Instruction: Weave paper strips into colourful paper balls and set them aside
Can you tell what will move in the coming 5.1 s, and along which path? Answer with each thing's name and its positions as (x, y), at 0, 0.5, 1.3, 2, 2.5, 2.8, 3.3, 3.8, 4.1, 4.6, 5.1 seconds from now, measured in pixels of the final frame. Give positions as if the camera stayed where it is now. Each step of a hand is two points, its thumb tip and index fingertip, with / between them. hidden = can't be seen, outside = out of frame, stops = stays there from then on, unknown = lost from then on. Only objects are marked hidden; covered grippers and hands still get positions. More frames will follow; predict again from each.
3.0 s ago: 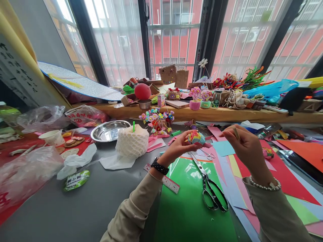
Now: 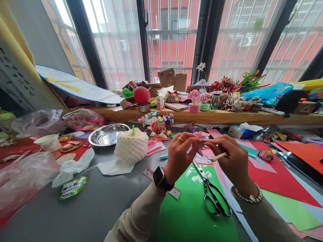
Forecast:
multicoloured woven paper ball: (199, 147) (197, 145) (198, 169) (200, 178) (200, 175) (200, 175) (199, 172) (198, 167) stops
thin wooden stick: (219, 157) (214, 162) (218, 151) (219, 149) (212, 146) (215, 147) (211, 145) (210, 147) (209, 147) (207, 147) (205, 148)
left hand: (200, 144)/(200, 142) (202, 145)/(200, 142) (200, 158)/(199, 154) (198, 165)/(198, 163) (198, 163)/(198, 161) (199, 162)/(197, 160) (200, 162)/(197, 159) (199, 158)/(196, 157) (196, 157)/(196, 156) stops
right hand: (209, 144)/(206, 144) (205, 146)/(203, 144) (202, 155)/(201, 156) (203, 164)/(200, 165) (199, 162)/(200, 162) (199, 161)/(199, 162) (198, 159)/(201, 161) (198, 155)/(199, 157) stops

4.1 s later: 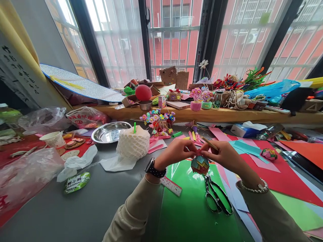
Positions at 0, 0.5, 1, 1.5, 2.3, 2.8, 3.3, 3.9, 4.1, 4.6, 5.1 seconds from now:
multicoloured woven paper ball: (200, 165) (200, 164) (201, 163) (203, 162) (202, 163) (200, 164) (199, 157) (201, 144) (200, 144) (199, 142) (197, 144)
thin wooden stick: (210, 145) (209, 145) (207, 146) (207, 146) (206, 146) (202, 150) (204, 145) (226, 133) (223, 135) (235, 138) (222, 141)
left hand: (197, 155)/(197, 154) (197, 155)/(198, 154) (197, 153)/(198, 154) (197, 153)/(198, 153) (200, 155)/(200, 154) (195, 154)/(196, 156) (200, 148)/(198, 147) (205, 147)/(203, 139) (207, 147)/(205, 140) (200, 137)/(201, 139) (195, 136)/(199, 140)
right hand: (200, 152)/(201, 154) (201, 153)/(201, 154) (202, 152)/(203, 154) (202, 151)/(202, 153) (201, 153)/(202, 154) (200, 153)/(201, 155) (203, 148)/(203, 148) (209, 139)/(207, 136) (209, 139)/(207, 138) (214, 136)/(209, 136) (208, 141)/(206, 145)

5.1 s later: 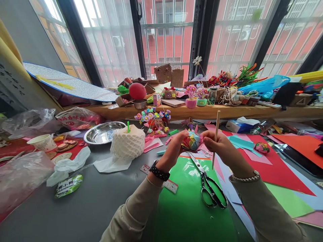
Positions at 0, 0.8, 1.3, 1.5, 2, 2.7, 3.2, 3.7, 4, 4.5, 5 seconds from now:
multicoloured woven paper ball: (191, 141) (192, 148) (192, 149) (192, 147) (192, 146) (193, 146) (193, 147) (191, 131) (191, 130) (188, 131) (192, 132)
thin wooden stick: (216, 138) (215, 138) (219, 141) (219, 143) (217, 152) (215, 150) (229, 143) (230, 142) (229, 138) (219, 132) (199, 142)
left hand: (190, 133)/(193, 137) (192, 132)/(194, 145) (193, 136)/(199, 142) (190, 132)/(194, 142) (189, 131)/(186, 143) (192, 132)/(194, 144) (193, 131)/(192, 129) (202, 150)/(191, 119) (200, 146)/(188, 118) (196, 144)/(189, 122) (196, 145)/(191, 125)
right hand: (202, 138)/(200, 142) (198, 149)/(202, 150) (199, 148)/(202, 154) (198, 144)/(202, 154) (198, 144)/(202, 155) (199, 146)/(200, 152) (203, 138)/(204, 137) (207, 135)/(209, 135) (205, 134)/(207, 136) (223, 131)/(207, 127) (209, 145)/(205, 143)

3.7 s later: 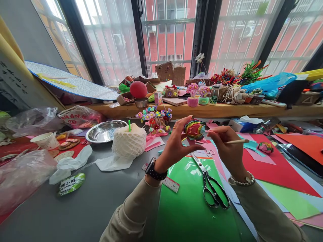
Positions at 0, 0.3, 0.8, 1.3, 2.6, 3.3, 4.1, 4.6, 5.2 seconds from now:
multicoloured woven paper ball: (194, 130) (194, 129) (191, 130) (194, 131) (197, 134) (197, 135) (195, 135) (195, 134) (194, 137)
thin wooden stick: (234, 142) (233, 137) (223, 131) (202, 141) (200, 143) (201, 142) (201, 142) (201, 141) (200, 139)
left hand: (205, 149)/(193, 117) (202, 145)/(190, 117) (199, 144)/(191, 121) (198, 144)/(193, 124) (201, 146)/(197, 128) (202, 147)/(197, 133) (200, 145)/(193, 132) (200, 144)/(194, 129) (202, 146)/(195, 136)
right hand: (210, 134)/(211, 134) (208, 133)/(210, 135) (227, 130)/(210, 126) (212, 144)/(208, 143) (207, 146)/(207, 140) (206, 143)/(207, 144) (201, 143)/(208, 144) (202, 142)/(207, 144) (202, 142)/(203, 142)

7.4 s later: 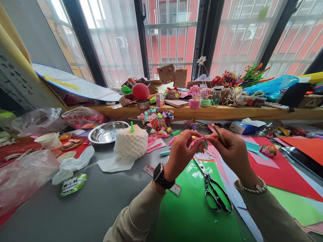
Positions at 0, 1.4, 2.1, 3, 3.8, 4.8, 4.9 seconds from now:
multicoloured woven paper ball: (199, 144) (197, 155) (199, 160) (200, 148) (196, 148) (186, 152) (187, 152)
thin wooden stick: (219, 134) (209, 138) (210, 138) (216, 132) (205, 136) (199, 140) (203, 137)
left hand: (204, 140)/(200, 138) (202, 147)/(199, 145) (203, 149)/(199, 148) (204, 149)/(201, 141) (208, 153)/(203, 142) (193, 154)/(191, 150) (193, 154)/(191, 149)
right hand: (208, 139)/(208, 141) (203, 146)/(206, 148) (202, 149)/(202, 149) (206, 139)/(206, 140) (203, 142)/(204, 144) (193, 148)/(191, 151) (193, 146)/(193, 148)

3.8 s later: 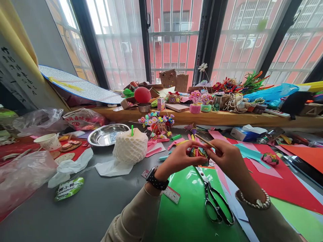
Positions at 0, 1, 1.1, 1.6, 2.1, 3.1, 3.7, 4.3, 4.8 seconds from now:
multicoloured woven paper ball: (197, 155) (187, 158) (188, 158) (187, 162) (192, 146) (206, 150) (200, 143) (174, 130) (200, 152)
thin wooden stick: (206, 143) (200, 146) (204, 144) (200, 147) (213, 154) (218, 152) (218, 144) hidden hidden
left hand: (209, 161)/(204, 149) (194, 161)/(192, 156) (194, 161)/(191, 155) (193, 165)/(190, 152) (198, 160)/(195, 137) (211, 166)/(211, 137) (210, 159)/(205, 135) (181, 136)/(174, 126) (202, 161)/(201, 145)
right hand: (205, 148)/(205, 151) (194, 154)/(192, 158) (194, 152)/(193, 155) (191, 157)/(193, 160) (201, 144)/(200, 147) (217, 155)/(206, 151) (208, 145)/(207, 154) (195, 152)/(196, 156) (205, 140)/(193, 144)

